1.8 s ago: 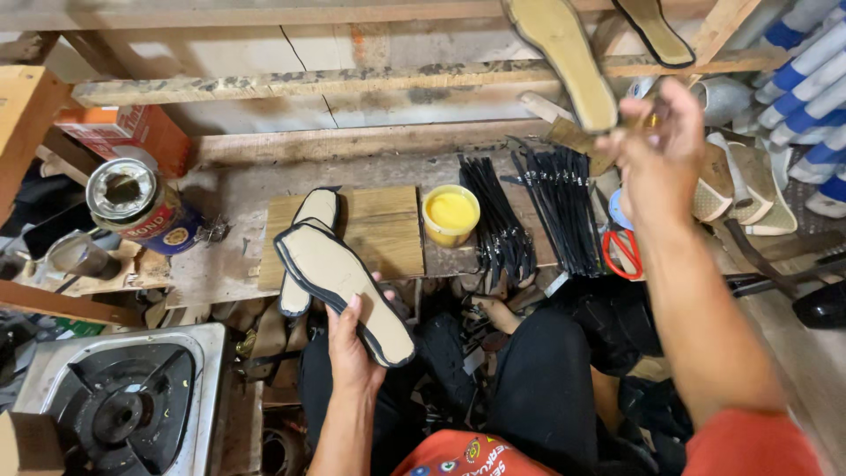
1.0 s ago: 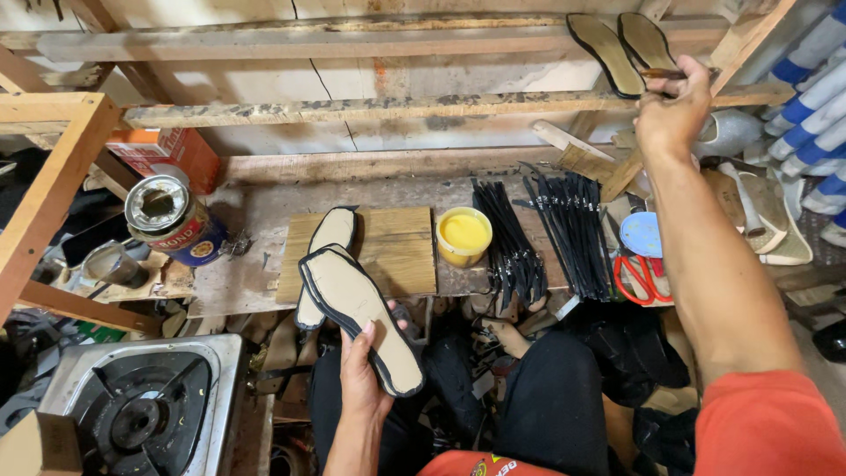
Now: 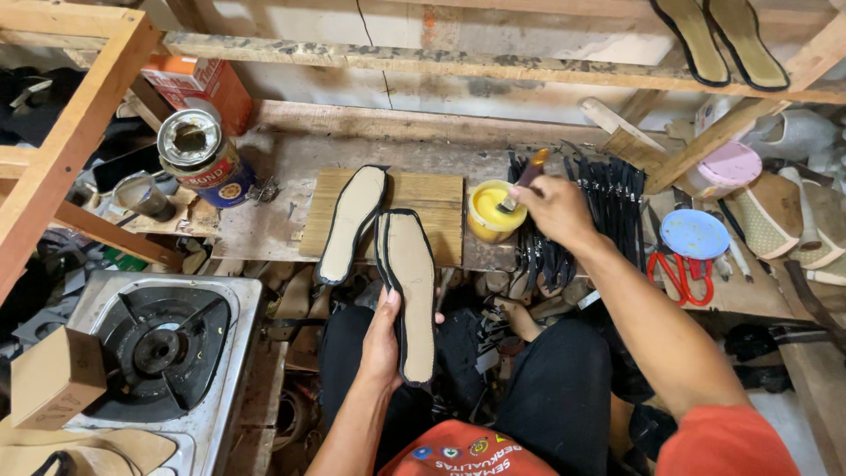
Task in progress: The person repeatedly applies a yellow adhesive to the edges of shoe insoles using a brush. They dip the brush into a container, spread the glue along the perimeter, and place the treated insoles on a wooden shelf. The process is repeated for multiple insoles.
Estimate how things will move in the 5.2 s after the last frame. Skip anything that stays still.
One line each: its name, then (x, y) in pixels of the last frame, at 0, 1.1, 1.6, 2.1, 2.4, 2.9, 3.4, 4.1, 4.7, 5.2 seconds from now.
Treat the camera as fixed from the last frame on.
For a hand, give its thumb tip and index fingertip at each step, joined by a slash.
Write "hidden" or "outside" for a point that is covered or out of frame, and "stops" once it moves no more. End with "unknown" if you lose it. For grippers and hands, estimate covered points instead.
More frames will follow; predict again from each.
glue brush with purple and yellow handle: (525, 180) (539, 194) (526, 192) (481, 264) (472, 309) (509, 259) (530, 179) (532, 183) (535, 224) (484, 269)
tan insole with black edging: (411, 294) (445, 278) (463, 289) (448, 270) (434, 261) (404, 261) (424, 270) (458, 284) (458, 276) (447, 268)
left hand: (394, 291)/(415, 270) (431, 285)/(441, 251) (449, 300)/(453, 254) (418, 271)/(438, 242) (422, 274)/(429, 237) (394, 269)/(394, 233) (413, 280)/(422, 248) (443, 300)/(456, 262) (443, 290)/(458, 258) (430, 278)/(442, 249)
right hand: (515, 187)/(520, 195) (532, 196)/(526, 203) (493, 208)/(499, 196) (464, 288)/(466, 276) (453, 328)/(454, 312) (496, 275)/(498, 262) (520, 189)/(528, 188) (508, 205)/(511, 195) (504, 247)/(508, 237) (467, 290)/(467, 280)

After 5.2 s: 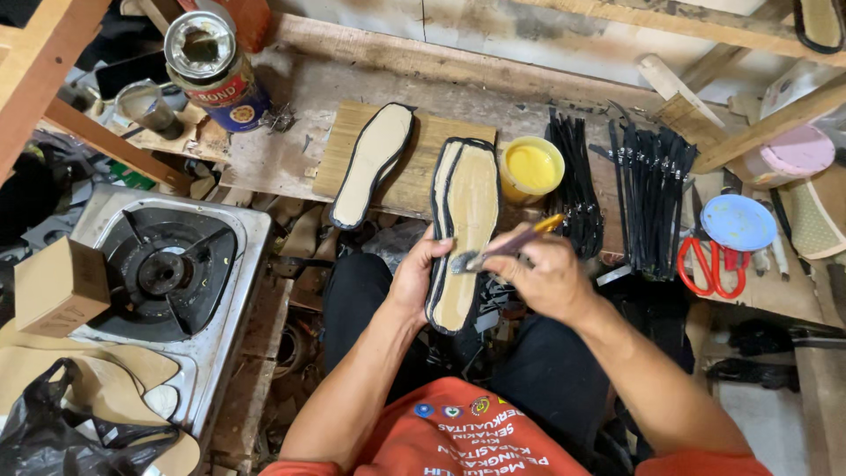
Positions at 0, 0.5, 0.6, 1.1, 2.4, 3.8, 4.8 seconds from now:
glue brush with purple and yellow handle: (509, 245) (507, 293) (495, 313) (582, 216) (528, 263) (821, 3) (573, 131)
tan insole with black edging: (467, 235) (451, 222) (449, 225) (491, 262) (465, 190) outside outside
tan insole with black edging: hidden hidden hidden hidden (424, 207) (422, 228) (431, 246)
left hand: (448, 244)/(464, 214) (439, 229)/(452, 201) (439, 230)/(451, 202) (472, 273)/(483, 229) (448, 213)/(430, 174) (395, 225)/(439, 214) (417, 241)/(435, 216)
right hand: (487, 264)/(488, 253) (482, 305)/(487, 297) (475, 324)/(478, 312) (545, 219)/(551, 209) (510, 285)/(535, 232) (786, 18)/outside (558, 143)/(563, 148)

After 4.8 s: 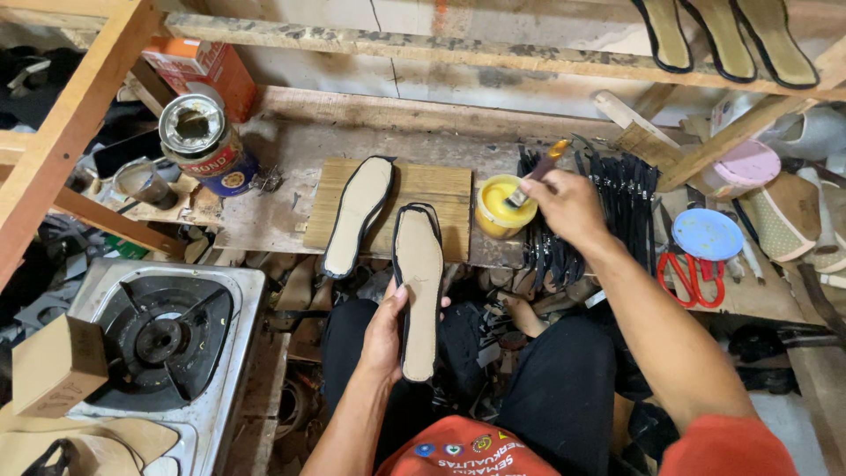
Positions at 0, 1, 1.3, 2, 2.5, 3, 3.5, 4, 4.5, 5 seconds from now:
glue brush with purple and yellow handle: (538, 172) (522, 219) (497, 264) (490, 312) (530, 185) (548, 193) (513, 248) (534, 225) (516, 287) (510, 332)
tan insole with black edging: (419, 291) (465, 302) (459, 286) (403, 267) (424, 288) (452, 292) (449, 288) (459, 287) (432, 267) (405, 257)
left hand: (405, 288)/(420, 262) (456, 303)/(458, 256) (433, 280)/(449, 247) (395, 272)/(395, 236) (415, 292)/(415, 257) (439, 301)/(447, 261) (438, 298)/(445, 254) (444, 295)/(452, 253) (421, 273)/(425, 235) (399, 261)/(395, 223)
right hand: (526, 183)/(532, 188) (492, 235)/(497, 221) (476, 287)/(475, 276) (488, 319)/(488, 305) (519, 195)/(530, 193) (533, 208)/(530, 204) (497, 264)/(496, 256) (508, 248)/(507, 239) (485, 310)/(483, 299) (491, 347)/(488, 330)

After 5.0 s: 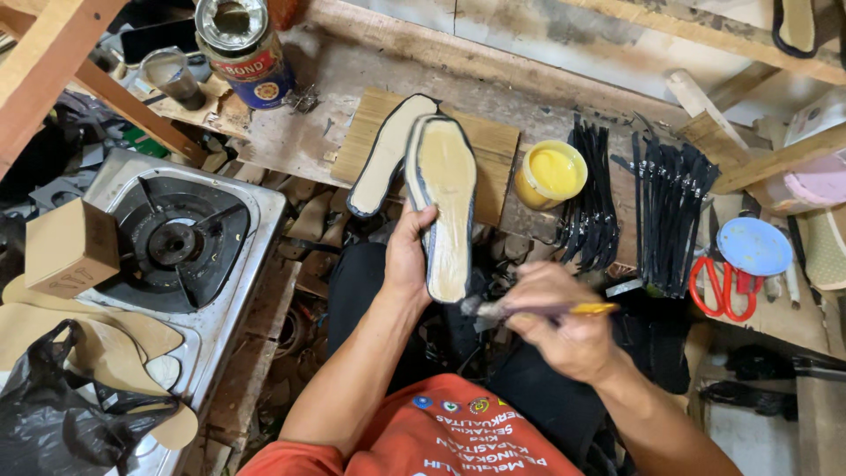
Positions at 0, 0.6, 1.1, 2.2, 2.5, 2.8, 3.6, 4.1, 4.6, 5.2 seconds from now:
glue brush with purple and yellow handle: (539, 308) (537, 257) (764, 64) outside (674, 69) (601, 126) (596, 166) (576, 181) (509, 252) (497, 322)
tan insole with black edging: (447, 208) (464, 196) outside (729, 3) stops
tan insole with black edging: hidden (433, 206) (422, 209) (417, 215) (423, 213) (434, 225) (467, 246) (482, 257) (473, 234) (436, 217)
left hand: (433, 212)/(435, 171) (453, 208)/(435, 169) (421, 218)/(428, 188) (407, 219)/(419, 193) (395, 208)/(431, 196) (411, 211)/(433, 180) (449, 231)/(461, 190) (468, 242)/(480, 199) (436, 208)/(470, 187) (406, 195)/(434, 181)
right hand: (515, 319)/(517, 301) (516, 276)/(544, 226) (718, 93)/(796, 27) outside (649, 80)/(654, 59) (585, 133)/(588, 131) (590, 169)/(578, 172) (538, 192)/(543, 178) (486, 270)/(489, 257) (478, 312)/(483, 301)

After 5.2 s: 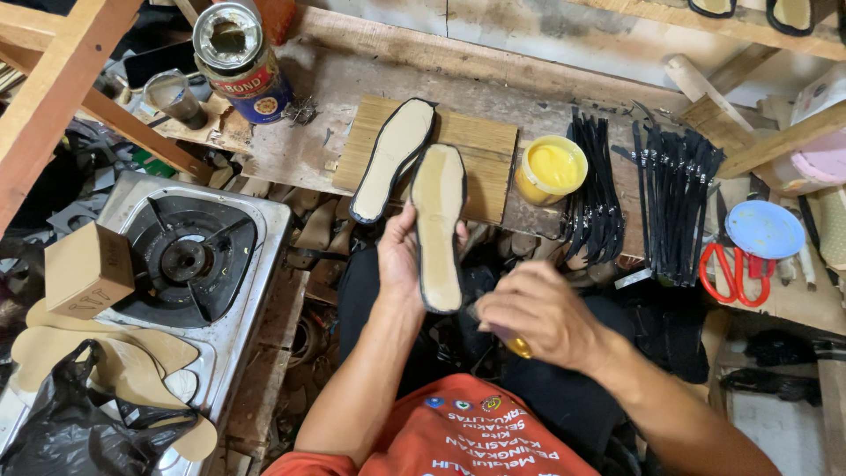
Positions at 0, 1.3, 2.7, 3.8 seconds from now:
glue brush with purple and yellow handle: (502, 331) (591, 179) (513, 290) (650, 233)
tan insole with black edging: (438, 227) (476, 263) (477, 235) (499, 253)
left hand: (406, 208)/(434, 192) (460, 251)/(483, 214) (458, 221)/(477, 183) (479, 255)/(494, 208)
right hand: (484, 320)/(487, 310) (557, 197)/(563, 186) (500, 296)/(500, 285) (601, 224)/(609, 215)

